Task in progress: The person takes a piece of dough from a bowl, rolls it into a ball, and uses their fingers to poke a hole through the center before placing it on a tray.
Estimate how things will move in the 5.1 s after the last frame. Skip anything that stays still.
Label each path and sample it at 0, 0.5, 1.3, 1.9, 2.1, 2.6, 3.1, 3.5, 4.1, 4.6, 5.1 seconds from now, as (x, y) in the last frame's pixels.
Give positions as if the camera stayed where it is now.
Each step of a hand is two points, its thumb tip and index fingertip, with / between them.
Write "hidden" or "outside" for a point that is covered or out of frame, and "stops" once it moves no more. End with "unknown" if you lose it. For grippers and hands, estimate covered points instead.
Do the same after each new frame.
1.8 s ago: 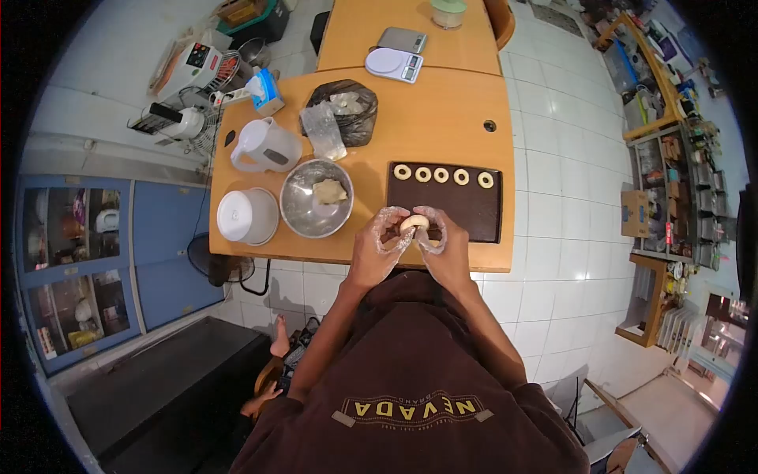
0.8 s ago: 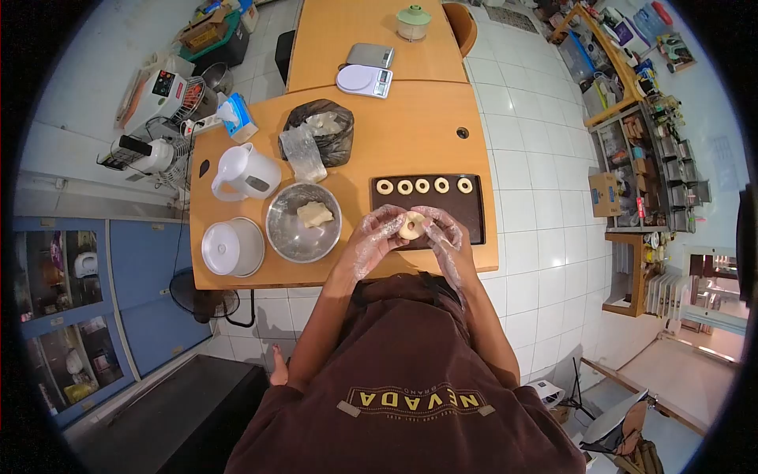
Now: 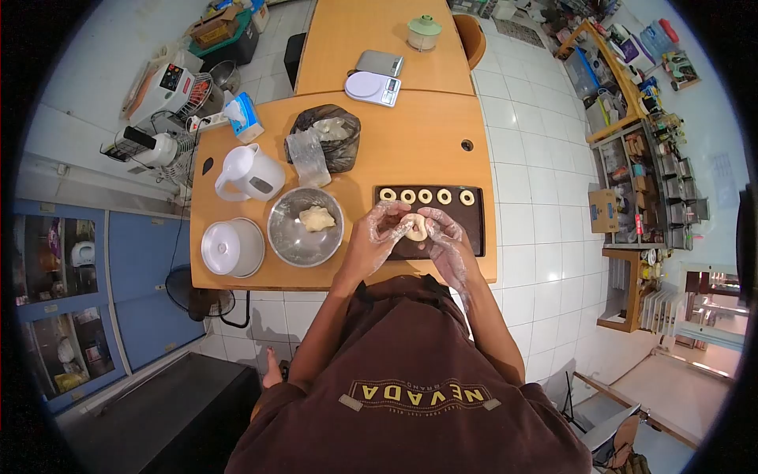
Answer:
left hand: (407, 226)/(407, 209) (411, 233)/(411, 214) (406, 231)/(407, 216) (406, 228)/(407, 218) (403, 225)/(406, 220) (398, 218)/(402, 216) (408, 228)/(409, 221) (418, 232)/(417, 226) (422, 234)/(423, 225) (412, 233)/(416, 217) (411, 236)/(413, 217)
right hand: (428, 223)/(421, 212) (428, 229)/(423, 216) (422, 228)/(417, 220) (419, 227)/(414, 221) (418, 229)/(413, 222) (422, 231)/(417, 227) (428, 236)/(421, 226) (429, 242)/(430, 224) (423, 241)/(424, 227) (427, 239)/(428, 220) (421, 240)/(422, 216)

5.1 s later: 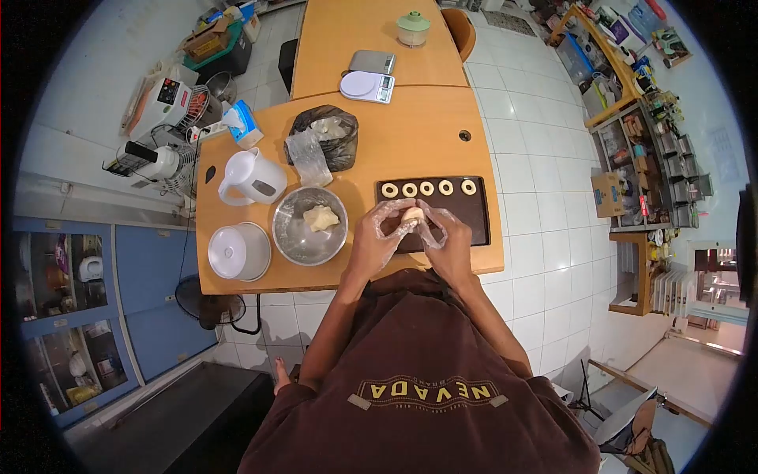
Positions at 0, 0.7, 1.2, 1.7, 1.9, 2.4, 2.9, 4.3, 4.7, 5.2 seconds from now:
left hand: (411, 223)/(412, 204) (407, 222)/(411, 209) (410, 215)/(412, 216) (407, 209)/(411, 210) (407, 205)/(412, 203) (406, 209)/(411, 206) (403, 211)/(408, 209) (410, 211)/(414, 213) stops

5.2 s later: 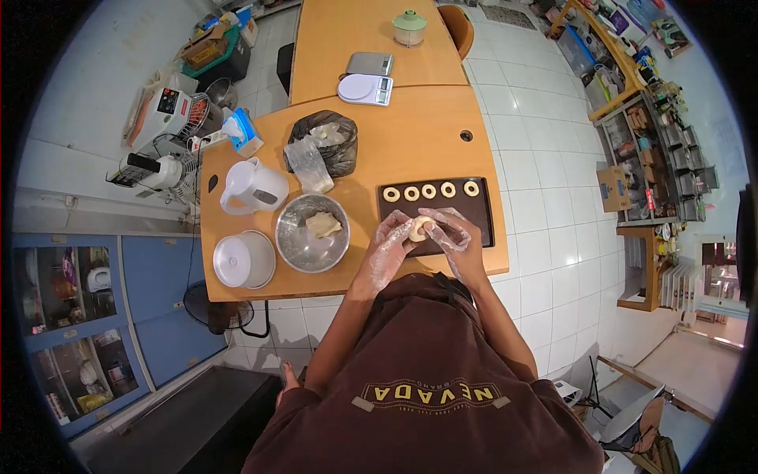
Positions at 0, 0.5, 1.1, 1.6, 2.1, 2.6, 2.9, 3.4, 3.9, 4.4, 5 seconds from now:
small pale dough ring: (420, 229) (418, 224) (415, 241) (418, 242) (418, 243) (424, 255) (420, 244) (421, 236) (421, 232) stops
left hand: (407, 222)/(407, 223) (409, 217)/(415, 213) (419, 244)/(416, 230) (419, 244)/(419, 229) (420, 244)/(419, 230) (423, 253)/(424, 244) (421, 241)/(419, 231) (421, 235)/(419, 224) (413, 227)/(414, 221) (413, 223)/(413, 221) (421, 239)/(419, 221)
right hand: (426, 228)/(423, 213) (429, 224)/(425, 212) (429, 237)/(428, 228) (430, 233)/(430, 221) (432, 239)/(430, 227) (432, 245)/(432, 235) (434, 236)/(433, 225) (435, 238)/(434, 224) (426, 239)/(427, 216) (424, 236)/(426, 219) (432, 231)/(433, 218)

